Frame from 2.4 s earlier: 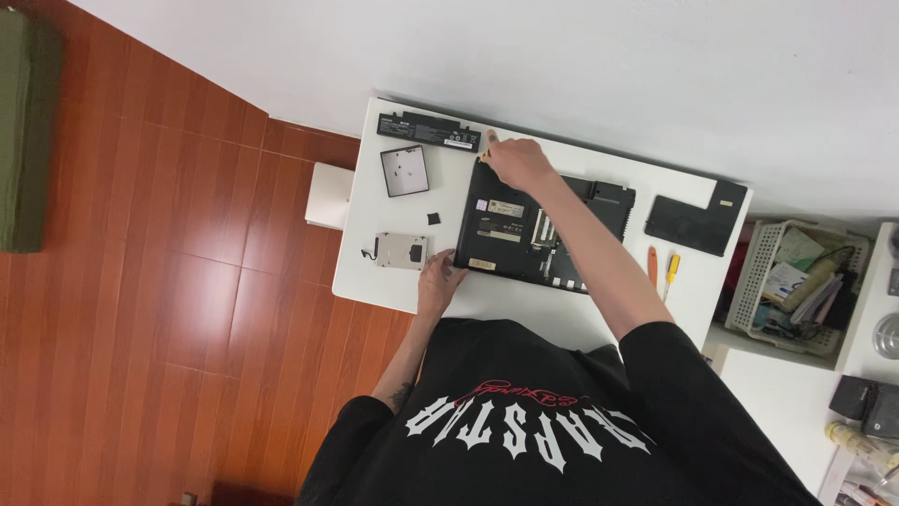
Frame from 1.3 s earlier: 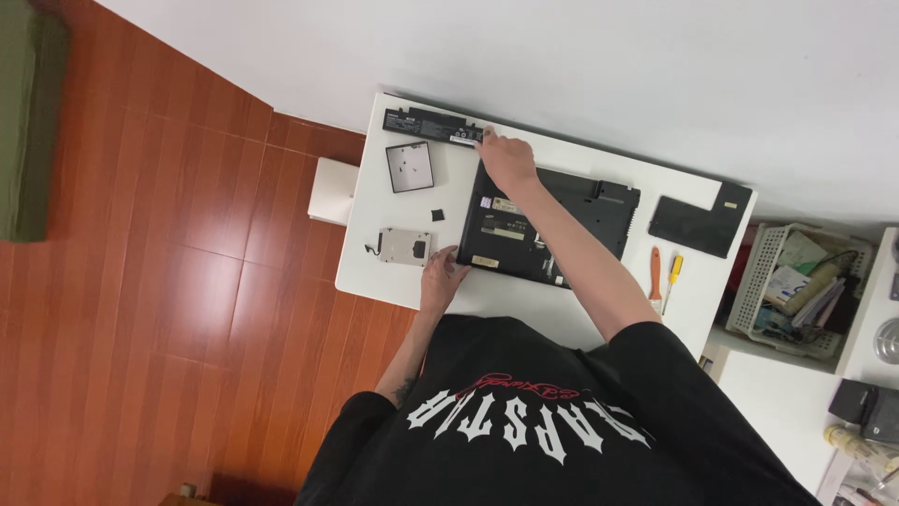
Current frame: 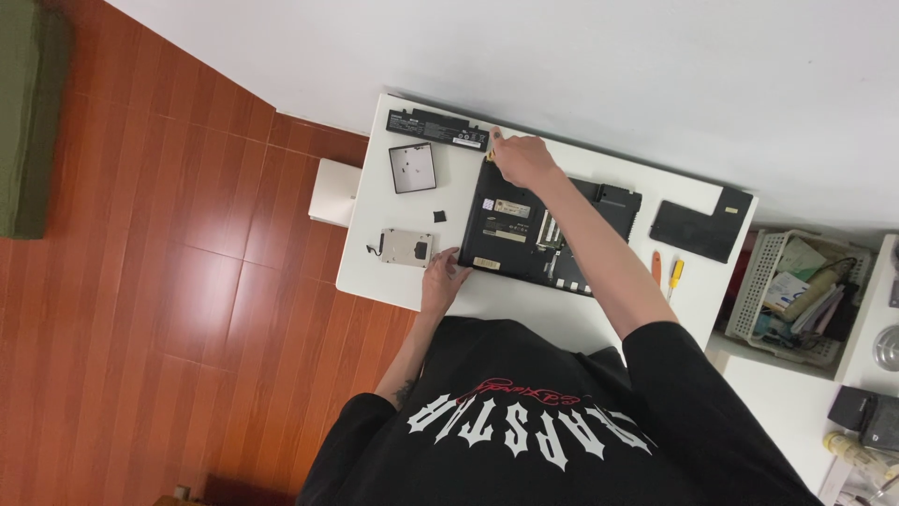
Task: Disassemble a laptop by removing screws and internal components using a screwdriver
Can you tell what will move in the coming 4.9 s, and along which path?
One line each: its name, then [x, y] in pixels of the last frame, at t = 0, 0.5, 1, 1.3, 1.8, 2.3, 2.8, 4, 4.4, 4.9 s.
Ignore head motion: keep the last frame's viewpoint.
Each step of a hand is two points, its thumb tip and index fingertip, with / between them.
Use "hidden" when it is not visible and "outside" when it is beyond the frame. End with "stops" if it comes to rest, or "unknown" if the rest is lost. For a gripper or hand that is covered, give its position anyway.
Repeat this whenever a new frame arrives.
red and yellow screwdriver: [492, 152] [490, 151] [485, 148] [485, 148] [486, 155] [491, 155] [506, 158] stops
left hand: [471, 271]/[457, 251] [470, 272]/[456, 250] [470, 271]/[456, 250] [470, 270]/[456, 250] [470, 271]/[455, 250] [470, 272]/[455, 250] [469, 271]/[455, 250] [476, 179]/[472, 167] [484, 176]/[484, 161] [483, 175]/[481, 162]
right hand: [498, 158]/[502, 146] [486, 151]/[496, 138] [480, 152]/[497, 148] [484, 148]/[497, 139] [483, 160]/[488, 133] [491, 162]/[496, 138] [505, 158]/[522, 153] [505, 163]/[521, 165] [507, 163]/[521, 161] [507, 160]/[519, 155]

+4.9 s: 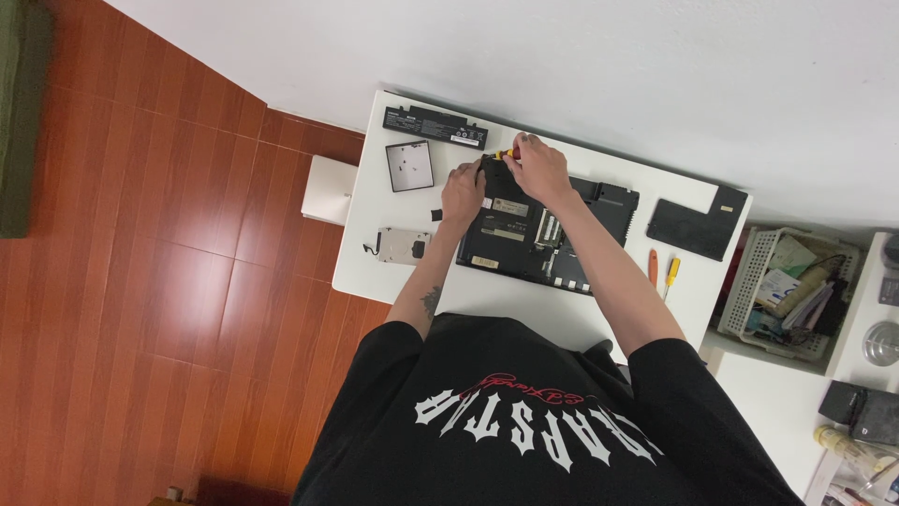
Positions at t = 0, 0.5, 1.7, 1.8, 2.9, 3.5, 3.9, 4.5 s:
red and yellow screwdriver: [507, 155] [498, 155] [488, 153] [485, 151] [504, 152] [511, 212] [528, 256] [540, 269]
left hand: [481, 172]/[479, 160] [482, 171]/[478, 160] [484, 162]/[482, 159] [484, 162]/[483, 158] [476, 243]/[457, 223] [487, 213]/[492, 204] [420, 173]/[422, 166] [415, 186]/[416, 184]
right hand: [506, 158]/[518, 153] [498, 160]/[504, 152] [483, 157]/[499, 154] [488, 161]/[492, 153] [501, 152]/[516, 150] [514, 211]/[520, 214] [536, 253]/[534, 259] [546, 268]/[546, 270]

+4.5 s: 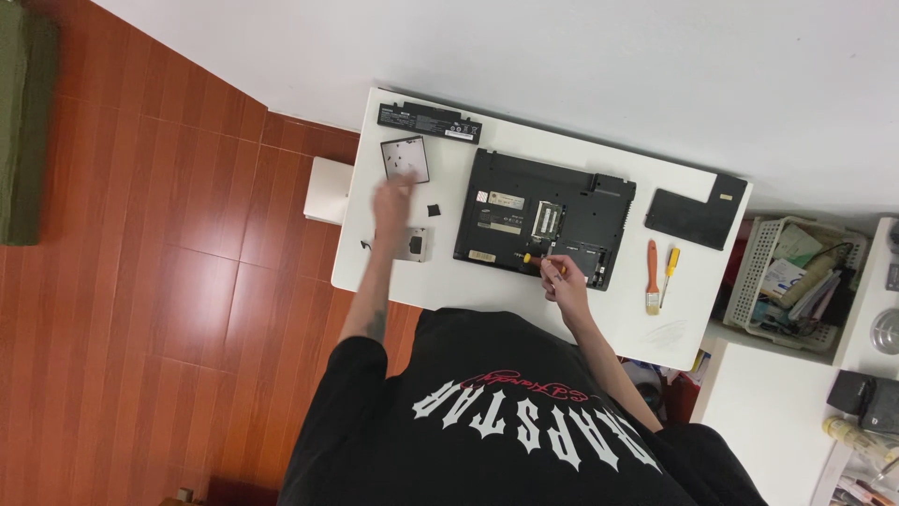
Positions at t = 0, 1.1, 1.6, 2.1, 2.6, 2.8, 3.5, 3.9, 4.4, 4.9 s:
red and yellow screwdriver: [538, 261] [548, 251] [540, 260] [559, 265] [560, 265] [570, 258] [599, 279] [604, 287] [611, 278] [645, 261]
tiny dark screw: hidden hidden hidden hidden hidden hidden [521, 145] [517, 150] [539, 172] [594, 226]
left hand: [412, 181]/[413, 180] [516, 253]/[522, 245] [517, 265]/[523, 243] [399, 168]/[389, 166] [420, 153]/[423, 153] [435, 163]/[437, 163] [507, 142]/[508, 138] [516, 152]/[512, 149] [535, 132]/[534, 132] [588, 220]/[594, 217]
right hand: [545, 260]/[544, 262] [557, 253]/[557, 245] [551, 256]/[546, 257] [571, 264]/[564, 265] [572, 266]/[567, 265] [583, 259]/[577, 257] [612, 278]/[605, 277] [615, 287]/[608, 287] [623, 278]/[618, 279] [655, 268]/[656, 257]

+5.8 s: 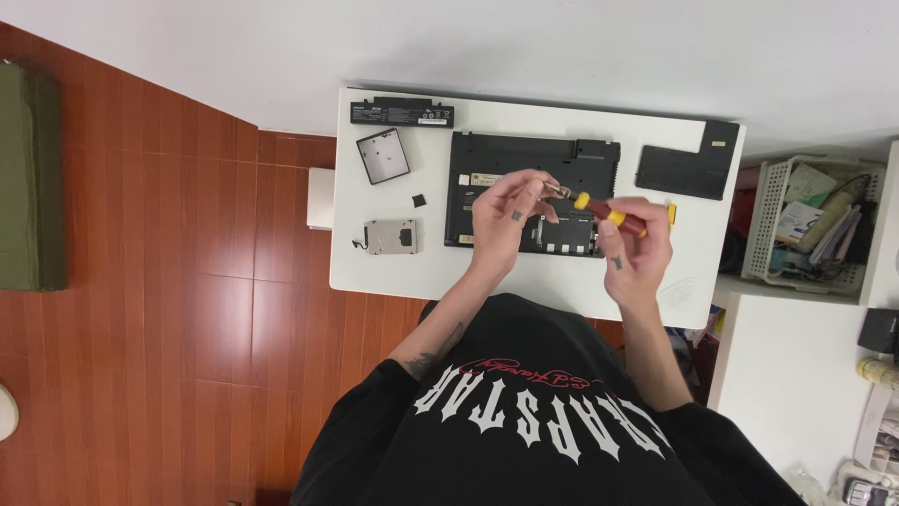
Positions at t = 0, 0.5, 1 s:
red and yellow screwdriver: [597, 208] [566, 185] [549, 205]
tiny dark screw: [545, 184] [523, 168] hidden
left hand: [535, 185]/[545, 177] [515, 172]/[523, 161] [505, 191]/[511, 186]
right hand: [606, 220]/[617, 208] [573, 193]/[579, 177] [553, 212]/[557, 197]

